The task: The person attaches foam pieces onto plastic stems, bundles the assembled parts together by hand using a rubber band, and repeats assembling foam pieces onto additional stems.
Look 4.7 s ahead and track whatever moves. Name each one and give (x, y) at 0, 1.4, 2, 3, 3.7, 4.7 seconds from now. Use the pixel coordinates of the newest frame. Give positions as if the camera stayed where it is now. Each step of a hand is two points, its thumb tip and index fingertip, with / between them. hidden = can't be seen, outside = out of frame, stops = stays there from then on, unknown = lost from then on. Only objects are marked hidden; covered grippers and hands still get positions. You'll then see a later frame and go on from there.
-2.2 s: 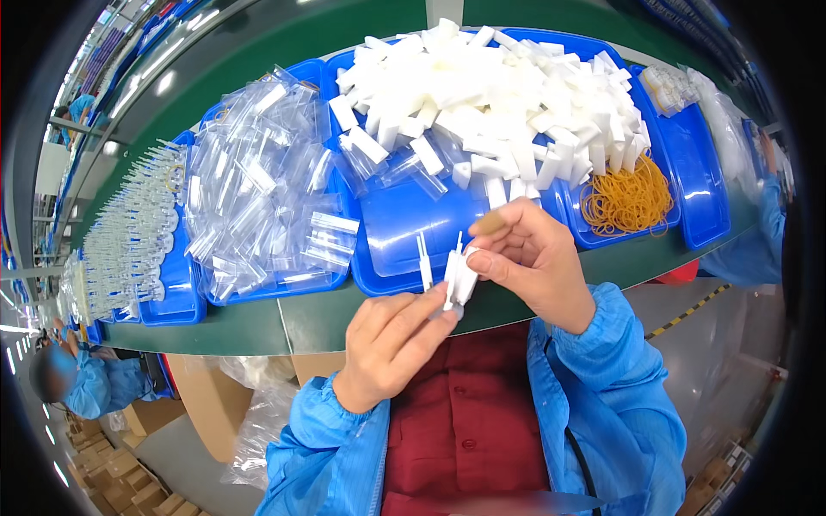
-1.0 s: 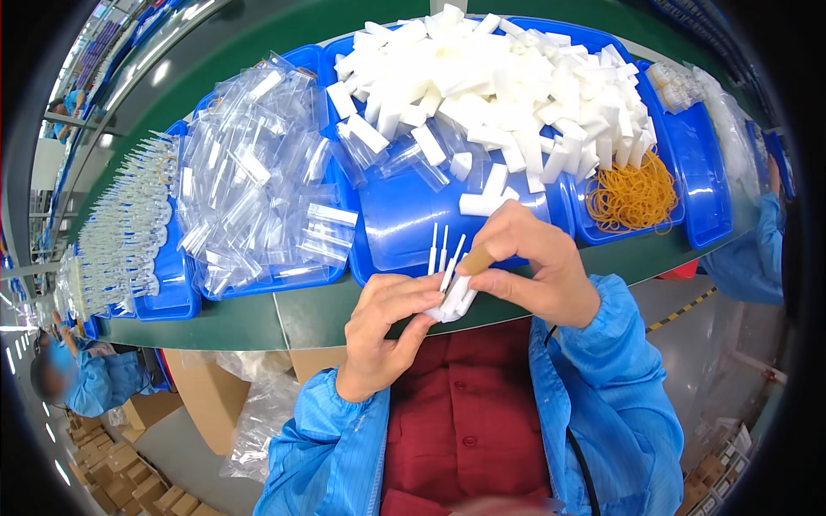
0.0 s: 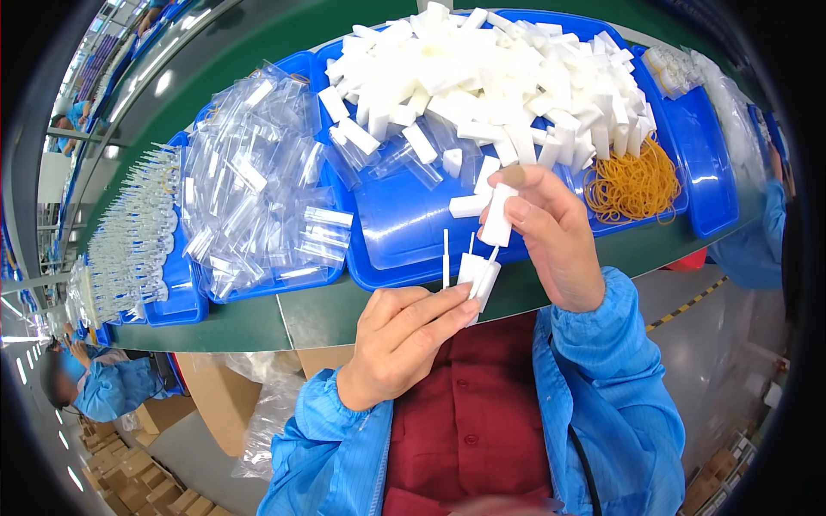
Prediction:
plastic stem holder with prongs: (467, 281) (454, 284) (424, 261) (416, 267) (441, 284) (427, 270)
white foam wedge: (498, 214) (465, 287) hidden hidden hidden hidden
white foam wedge: (469, 206) (469, 206) (450, 213) (457, 184) (455, 282) (439, 270)
left hand: (452, 321)/(471, 302) (440, 315)/(434, 303) (422, 297)/(431, 289) (414, 310)/(429, 296) (440, 319)/(443, 306) (425, 303)/(430, 299)
right hand: (510, 204)/(494, 179) (497, 268)/(497, 239) (478, 223)/(471, 211) (459, 193)/(443, 168) (471, 285)/(462, 253) (532, 205)/(515, 198)

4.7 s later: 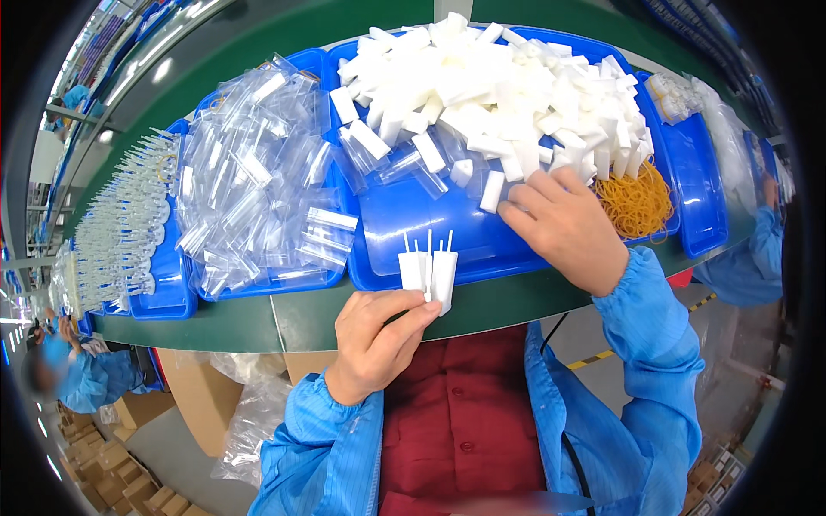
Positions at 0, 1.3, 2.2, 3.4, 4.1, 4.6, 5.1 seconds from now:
plastic stem holder with prongs: (429, 277) (448, 285) (447, 293) (397, 274) (424, 277) (417, 276) (428, 277)
white foam wedge: (516, 197) (463, 297) (469, 312) hidden hidden hidden hidden
clear plastic sleeve: hidden hidden hidden (469, 202) (472, 236) (464, 252) (466, 264)
left hand: (424, 310)/(432, 306) (440, 320)/(428, 301) (455, 324)/(457, 292) (410, 302)/(387, 278) (427, 303)/(416, 278) (421, 295)/(404, 273) (427, 300)/(425, 276)
right hand: (533, 218)/(518, 211) (471, 294)/(480, 271) (472, 326)/(481, 300) (463, 220)/(444, 181) (483, 243)/(481, 196) (462, 273)/(481, 225) (462, 278)/(483, 235)

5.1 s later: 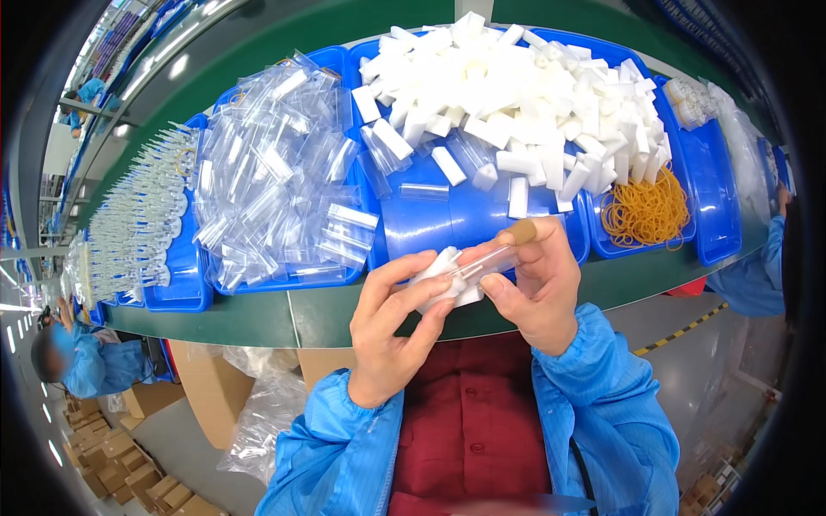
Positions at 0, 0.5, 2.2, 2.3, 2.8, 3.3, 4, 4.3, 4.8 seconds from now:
plastic stem holder with prongs: (447, 277) (433, 275) (395, 286) (414, 285) (435, 276) (433, 269) (462, 274) (466, 287) (435, 274)
clear plastic sleeve: (485, 266) (472, 273) (409, 292) hidden hidden hidden hidden hidden hidden
clear plastic sleeve: hidden hidden (458, 194) (476, 211) (482, 253) (485, 269) (490, 270) (482, 299) (447, 281)
left hand: (446, 300)/(444, 277) (442, 303)/(433, 272) (413, 315)/(370, 282) (425, 313)/(394, 284) (446, 303)/(426, 275) (446, 293)/(432, 267) (451, 311)/(443, 276) (444, 325)/(435, 287) (434, 306)/(417, 271)
right hand: (481, 280)/(503, 237) (480, 278)/(493, 243) (451, 218)/(424, 169) (479, 226)/(461, 164) (476, 276)/(483, 223) (485, 284)/(487, 246) (502, 273)/(509, 234) (487, 310)/(493, 268) (499, 207)/(482, 175)

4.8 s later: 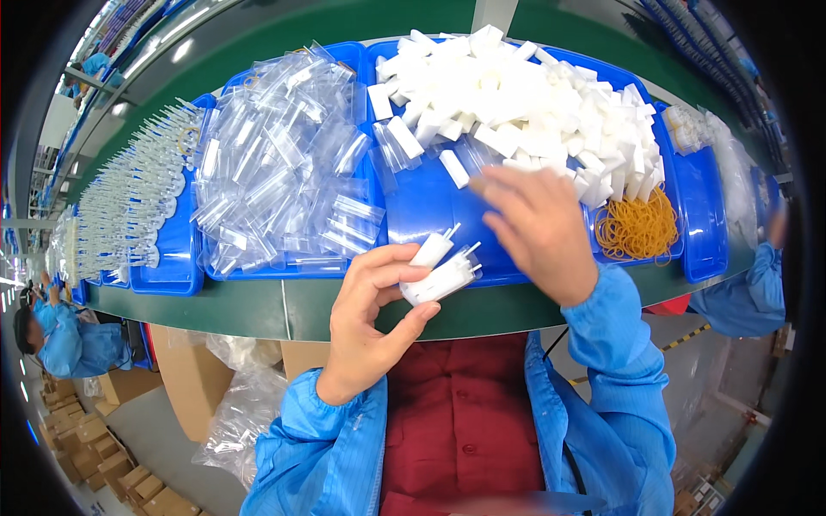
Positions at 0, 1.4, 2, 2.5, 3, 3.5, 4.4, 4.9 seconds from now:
plastic stem holder with prongs: (438, 271) (454, 268) (454, 267) (458, 270) (466, 268) (475, 280) (436, 264) (418, 266)
clear plastic sleeve: hidden (497, 244) (491, 260) (491, 265) (499, 269) (490, 293) (449, 271) hidden
left hand: (433, 304)/(421, 267) (449, 299)/(443, 266) (448, 289)/(444, 269) (456, 287)/(453, 272) (455, 291)/(457, 271) (447, 311)/(457, 285) (435, 299)/(425, 267) (415, 297)/(405, 266)
right hand: (503, 212)/(492, 179) (502, 222)/(515, 212) (481, 262)/(504, 241) (483, 273)/(501, 256) (486, 265)/(504, 250) (480, 289)/(503, 266) (515, 220)/(507, 198) (508, 226)/(482, 198)

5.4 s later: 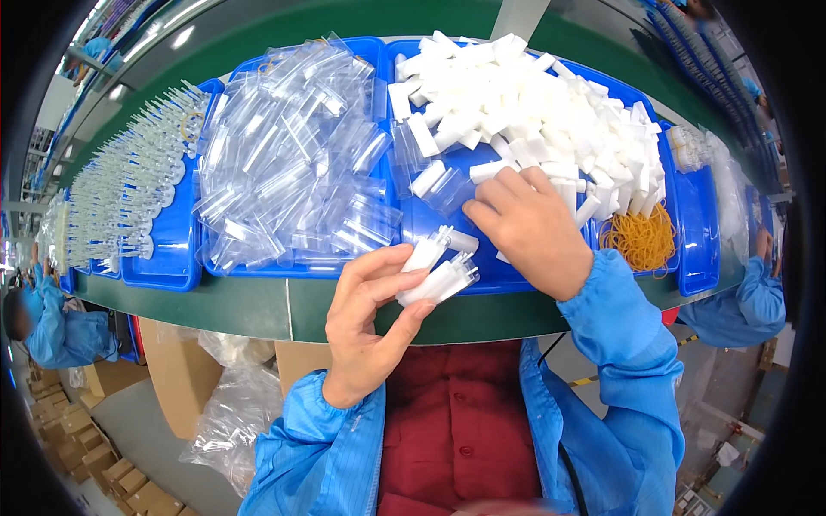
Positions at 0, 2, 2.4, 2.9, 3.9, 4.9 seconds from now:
plastic stem holder with prongs: (436, 271) (470, 277) (487, 277) (482, 289) (438, 273) (452, 271)
clear plastic sleeve: hidden (503, 275) (501, 289) (495, 305) hidden hidden
clear plastic sleeve: hidden hidden hidden hidden (507, 203) (496, 284)
left hand: (430, 303)/(422, 273) (468, 300)/(470, 272) (464, 313)/(467, 283) (475, 332)/(482, 290) (437, 301)/(430, 274) (455, 293)/(452, 274)
right hand: (501, 220)/(483, 202) (484, 285)/(503, 263) (475, 302)/(505, 268) (484, 326)/(505, 283) (493, 224)/(503, 169) (485, 295)/(502, 263)

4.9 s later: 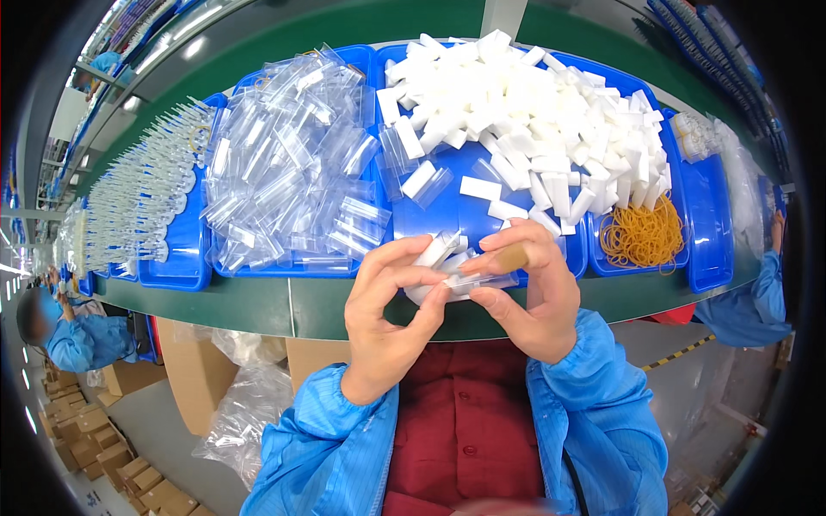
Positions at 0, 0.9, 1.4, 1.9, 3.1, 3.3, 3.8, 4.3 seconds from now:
plastic stem holder with prongs: (441, 268) (465, 276) (458, 292) (471, 312) (474, 223) (474, 219) (443, 226) (492, 276)
clear plastic sleeve: (483, 280) (498, 273) (479, 307) hidden hidden hidden hidden hidden
yellow rubber band: hidden hidden hidden hidden (552, 233) (544, 232) (510, 249) (518, 278)
left hand: (445, 290)/(440, 271) (441, 312)/(444, 284) (473, 332)/(462, 243) (500, 338)/(505, 291) (538, 253)/(508, 235) (533, 247)/(510, 238) (498, 261)/(474, 245) (517, 297)/(508, 265)
right hand: (473, 291)/(487, 259) (500, 274)/(511, 244) (488, 313)/(489, 264) (475, 337)/(479, 290) (587, 217)/(585, 211) (571, 225)/(570, 187) (546, 276)/(548, 225) (495, 325)/(520, 175)

